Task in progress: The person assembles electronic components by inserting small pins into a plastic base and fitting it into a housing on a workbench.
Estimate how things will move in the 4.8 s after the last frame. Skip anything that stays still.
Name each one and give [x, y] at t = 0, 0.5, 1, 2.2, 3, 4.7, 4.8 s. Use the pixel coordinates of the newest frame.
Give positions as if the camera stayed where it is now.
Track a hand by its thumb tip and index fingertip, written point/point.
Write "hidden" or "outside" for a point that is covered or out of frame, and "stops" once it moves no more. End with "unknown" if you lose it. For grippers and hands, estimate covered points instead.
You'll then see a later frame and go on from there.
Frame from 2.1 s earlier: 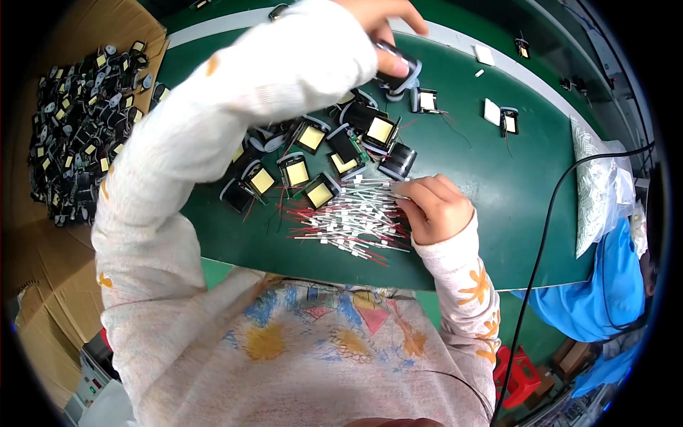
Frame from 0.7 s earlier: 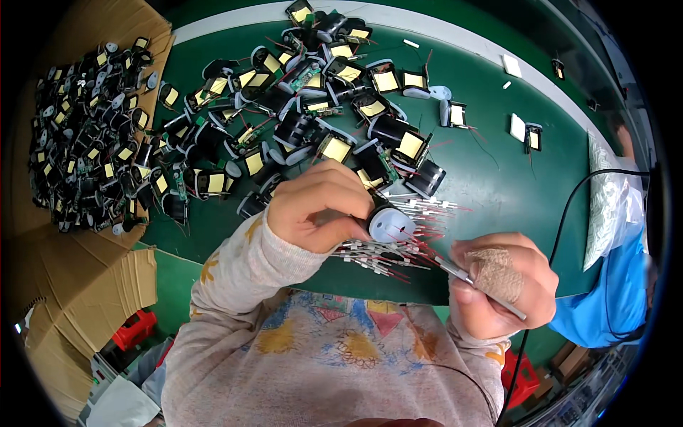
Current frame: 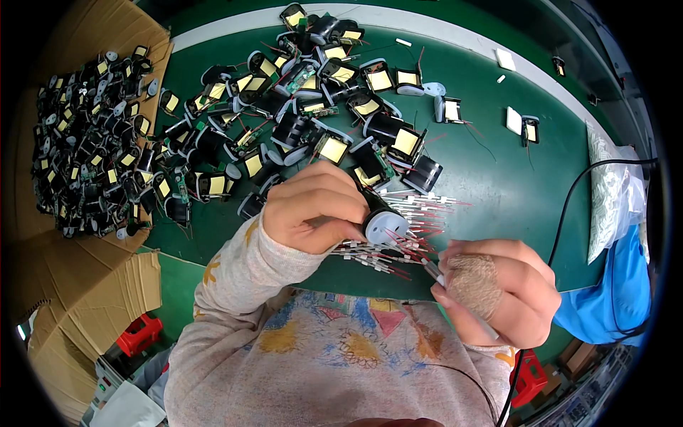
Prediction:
black housing with grey oval base: [382, 221] [383, 220] [383, 219] [382, 197] [387, 222] outside outside
white pin with red wires: [446, 285] [434, 276] [426, 269] [405, 228] hidden [468, 17] [468, 17]
right hand: [444, 301]/[449, 274] [427, 287]/[443, 281] [440, 298]/[437, 282] [427, 263]/[425, 237] [432, 246]/[422, 225] [489, 170]/[501, 144] [486, 172]/[495, 150]

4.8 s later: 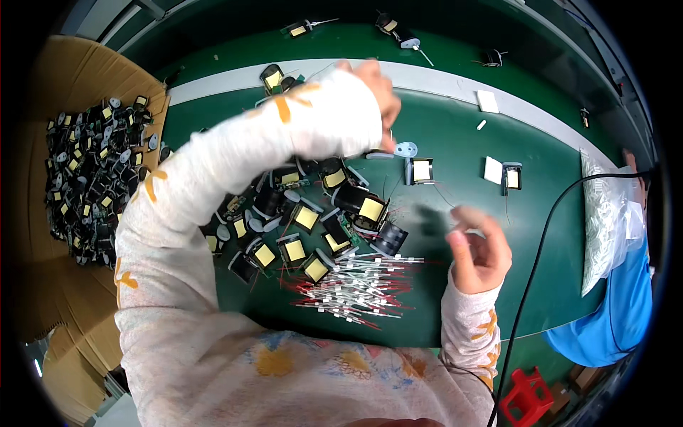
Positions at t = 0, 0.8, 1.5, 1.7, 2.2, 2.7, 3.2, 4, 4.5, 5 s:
black housing with grey oval base: [372, 145] [266, 204] [298, 260] [305, 268] [320, 282] [349, 302] [356, 315] [351, 286] stops
white pin with red wires: hidden hidden hidden hidden hidden [409, 275] [380, 294] [405, 356] [397, 355] [372, 357]
left hand: [382, 148]/[378, 123] [276, 230]/[261, 169] [287, 281]/[285, 252] [295, 287]/[295, 256] [311, 304]/[310, 276] [337, 318]/[345, 299] [343, 330]/[345, 311] [341, 300]/[330, 287] [336, 300]/[333, 293] [331, 292]/[327, 289]
right hand: [450, 234]/[461, 212] [391, 280]/[389, 271] [379, 276]/[374, 272] [381, 277]/[375, 269] [384, 282]/[381, 273] [424, 266]/[425, 256] [366, 307]/[371, 279] [376, 350]/[397, 345] [375, 347]/[386, 343] [374, 365]/[367, 352]

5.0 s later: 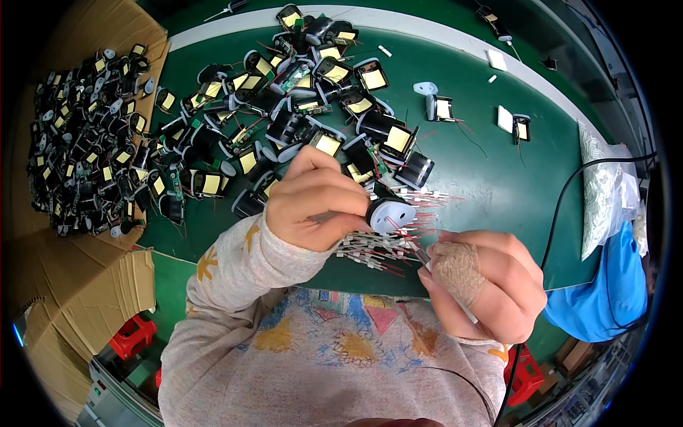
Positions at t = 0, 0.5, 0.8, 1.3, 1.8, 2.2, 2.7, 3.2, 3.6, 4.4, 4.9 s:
black housing with grey oval base: [387, 210] [389, 212] [390, 211] [390, 218] [380, 210] [374, 220] [371, 214] [409, 72] outside [421, 5] [421, 5]
white pin with red wires: [438, 274] [431, 273] [425, 265] [415, 234] [399, 217] [408, 220] [424, 225] [487, 55] outside outside outside
left hand: [363, 220]/[366, 208] [360, 219]/[365, 208] [363, 222]/[365, 208] [366, 227]/[366, 212] [367, 226]/[368, 211] [365, 234]/[366, 222] [372, 225]/[368, 204] [383, 105]/[384, 92] outside [362, 93]/[375, 84] [360, 114]/[370, 104]
right hand: [432, 291]/[439, 260] [429, 294]/[434, 264] [426, 297]/[432, 269] [424, 251]/[427, 230] [426, 240]/[417, 214] [433, 271]/[408, 225] [413, 222]/[420, 207] [479, 171]/[485, 136] [492, 172]/[503, 150] [413, 238]/[409, 230] [486, 226]/[501, 198]

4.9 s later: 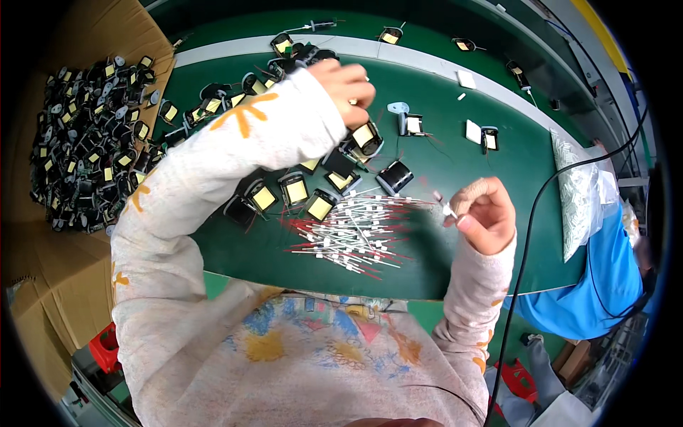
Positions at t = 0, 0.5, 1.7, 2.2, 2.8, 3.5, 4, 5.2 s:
black housing with grey oval base: hidden [351, 192] [350, 213] [360, 232] [363, 201] [369, 216] [366, 211] [364, 212]
white pin with red wires: [447, 209] [421, 163] [404, 198] [384, 191] [448, 195] [437, 233] [417, 246] [399, 250]
left hand: [342, 130]/[351, 121] [354, 173]/[355, 165] [341, 230]/[338, 212] [351, 253]/[347, 231] [354, 216]/[351, 200] [352, 229]/[348, 211] stops
right hand: [454, 220]/[466, 194] [420, 186]/[412, 175] [411, 209]/[415, 187] [374, 218]/[363, 170] [423, 207]/[440, 189] [405, 243]/[419, 223] [409, 252]/[410, 229] [409, 269]/[402, 241]

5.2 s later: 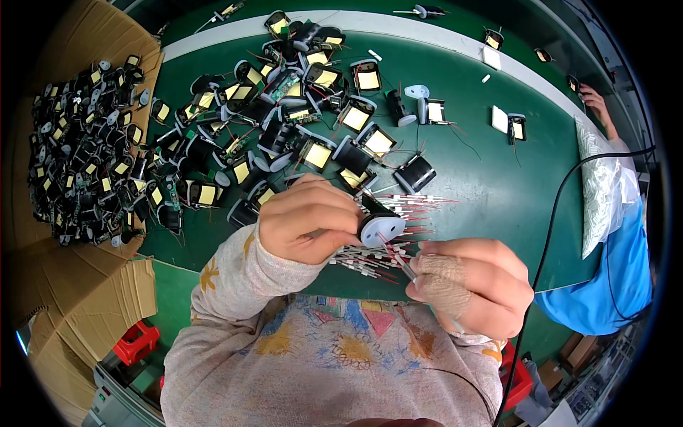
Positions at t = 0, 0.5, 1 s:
white pin with red wires: [418, 280] [421, 278] [399, 231]
left hand: [364, 240]/[357, 225] [364, 239]/[358, 225] [355, 227]/[355, 216]
right hand: [428, 299]/[422, 274] [417, 305]/[419, 281] [414, 254]/[412, 237]

